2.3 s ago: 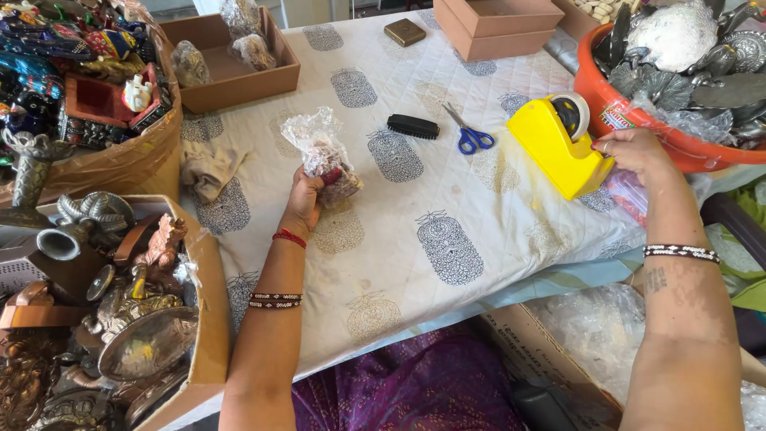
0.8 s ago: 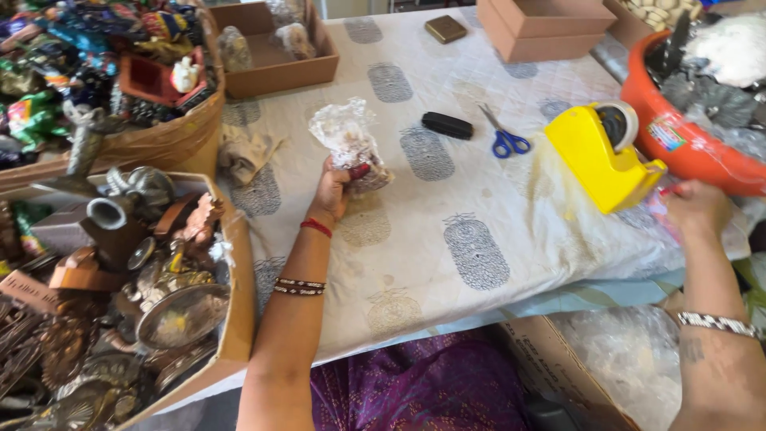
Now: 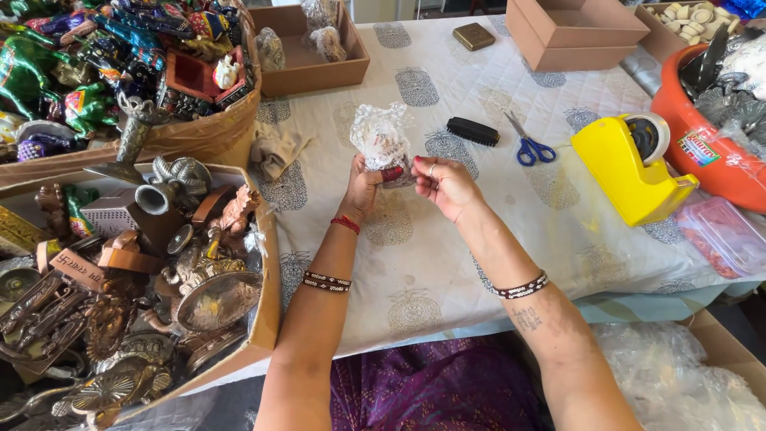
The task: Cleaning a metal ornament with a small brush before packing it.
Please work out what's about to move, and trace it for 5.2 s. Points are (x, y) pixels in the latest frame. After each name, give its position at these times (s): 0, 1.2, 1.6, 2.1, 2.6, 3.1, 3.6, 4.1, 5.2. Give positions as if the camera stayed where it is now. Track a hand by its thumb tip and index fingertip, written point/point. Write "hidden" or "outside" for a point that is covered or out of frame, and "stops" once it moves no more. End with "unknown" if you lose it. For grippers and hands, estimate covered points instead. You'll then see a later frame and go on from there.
bubble-wrapped metal ornament: (383, 144) (395, 154) (408, 164) (402, 172) (406, 170) (403, 176) (405, 169) (403, 182) (414, 192)
left hand: (397, 171)/(393, 147) (391, 179)/(403, 154) (413, 174)/(417, 158) (403, 175)/(400, 147) (408, 174)/(409, 153) (404, 158)/(409, 158) (403, 171)/(403, 161) (402, 159)/(389, 161) (413, 186)/(419, 184)
right hand: (419, 162)/(417, 163) (440, 122)/(435, 130) (433, 139)/(428, 136) (415, 163)/(417, 162) (428, 149)/(427, 149) (418, 164)/(410, 149) (415, 160)/(415, 159) (413, 161)/(415, 172) (429, 169)/(418, 175)

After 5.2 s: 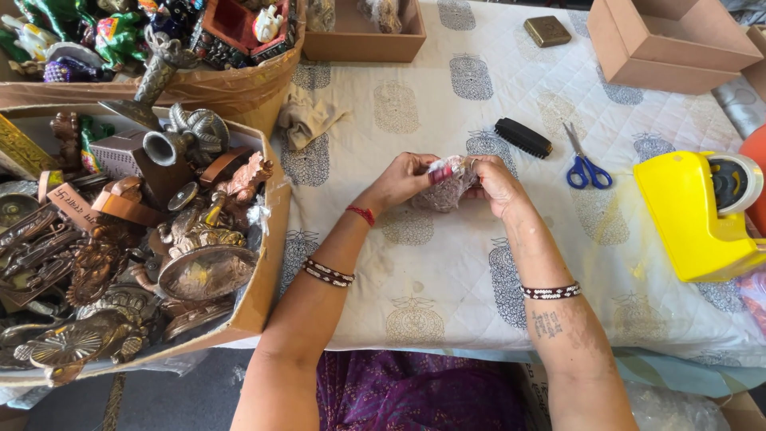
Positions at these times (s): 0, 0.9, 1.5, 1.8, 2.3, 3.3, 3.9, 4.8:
bubble-wrapped metal ornament: (446, 182) (438, 137) (440, 138) (440, 146) (436, 156) (427, 160) (438, 158) (438, 154)
left hand: (447, 176)/(453, 175) (436, 157)/(442, 133) (438, 150)/(421, 123) (440, 157)/(427, 127) (431, 155)/(420, 121) (427, 144)/(424, 125) (435, 151)/(425, 127) (444, 164)/(429, 129)
right hand: (467, 161)/(453, 166) (464, 142)/(449, 143) (475, 145)/(467, 129) (470, 149)/(470, 122) (456, 161)/(444, 147) (437, 167)/(437, 160) (473, 148)/(465, 135) (445, 166)/(445, 142)

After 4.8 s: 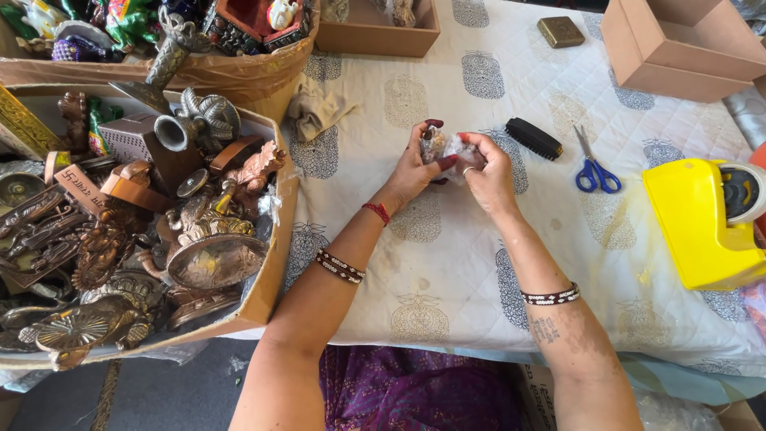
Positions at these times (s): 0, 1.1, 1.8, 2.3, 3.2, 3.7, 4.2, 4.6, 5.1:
right hand: (455, 163)/(456, 139) (466, 152)/(465, 122) (461, 162)/(459, 150) (460, 153)/(460, 147) (577, 176)/(582, 172) outside (748, 235)/(748, 236) outside (763, 266)/(765, 267)

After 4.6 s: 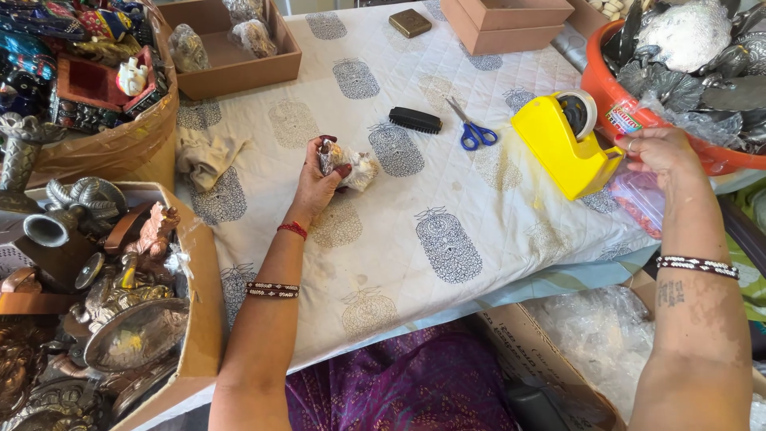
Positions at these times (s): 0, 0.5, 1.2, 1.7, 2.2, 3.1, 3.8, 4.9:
right hand: (622, 141)/(623, 139) (624, 163)/(627, 164) (630, 179)/(642, 178) (462, 160)/(453, 153) (366, 165)/(372, 156) (375, 152)/(371, 153) (366, 158)/(366, 156) (468, 131)/(468, 129)

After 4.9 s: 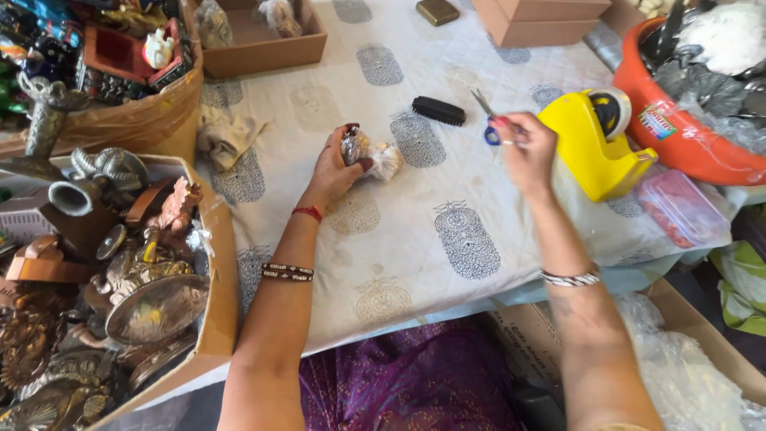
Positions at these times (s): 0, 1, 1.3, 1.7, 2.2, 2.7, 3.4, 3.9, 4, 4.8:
right hand: (497, 123)/(497, 121) (648, 149)/(645, 144) (647, 152)/(643, 146) (643, 150)/(642, 143) (650, 146)/(650, 142) (665, 155)/(663, 153) (653, 169)/(654, 167) (608, 156)/(608, 153) (547, 144)/(545, 139) (384, 166)/(401, 167)

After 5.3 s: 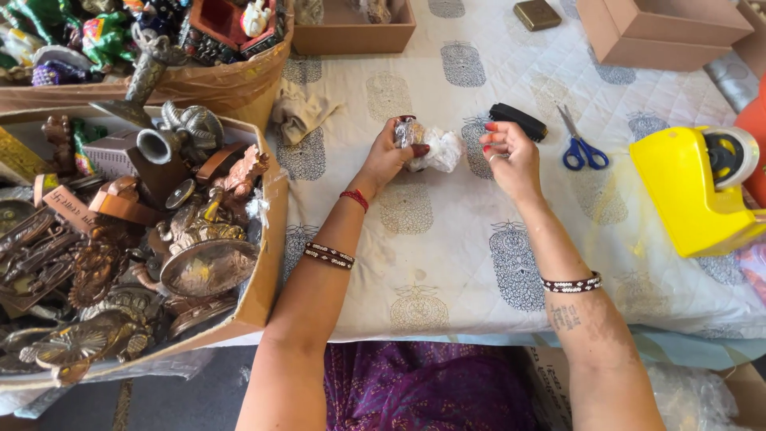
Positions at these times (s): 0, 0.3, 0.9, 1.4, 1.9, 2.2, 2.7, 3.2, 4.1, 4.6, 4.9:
bubble-wrapped metal ornament: (429, 146) (447, 159) (454, 143) (450, 147) (451, 146) (446, 145) (405, 116) (399, 105) outside outside (351, 3)
left hand: (425, 149)/(417, 121) (424, 148)/(432, 135) (432, 132)/(428, 132) (452, 174)/(438, 137) (449, 174)/(436, 126) (448, 174)/(434, 127) (412, 138)/(388, 108) (412, 114)/(383, 87) outside outside (350, 16)/outside
right hand: (485, 148)/(487, 129) (462, 172)/(456, 134) (463, 148)/(464, 139) (458, 157)/(460, 140) (457, 158)/(461, 139) (455, 159)/(460, 142) (453, 115)/(442, 128) (435, 123)/(432, 127) (435, 135)/(441, 141) stops

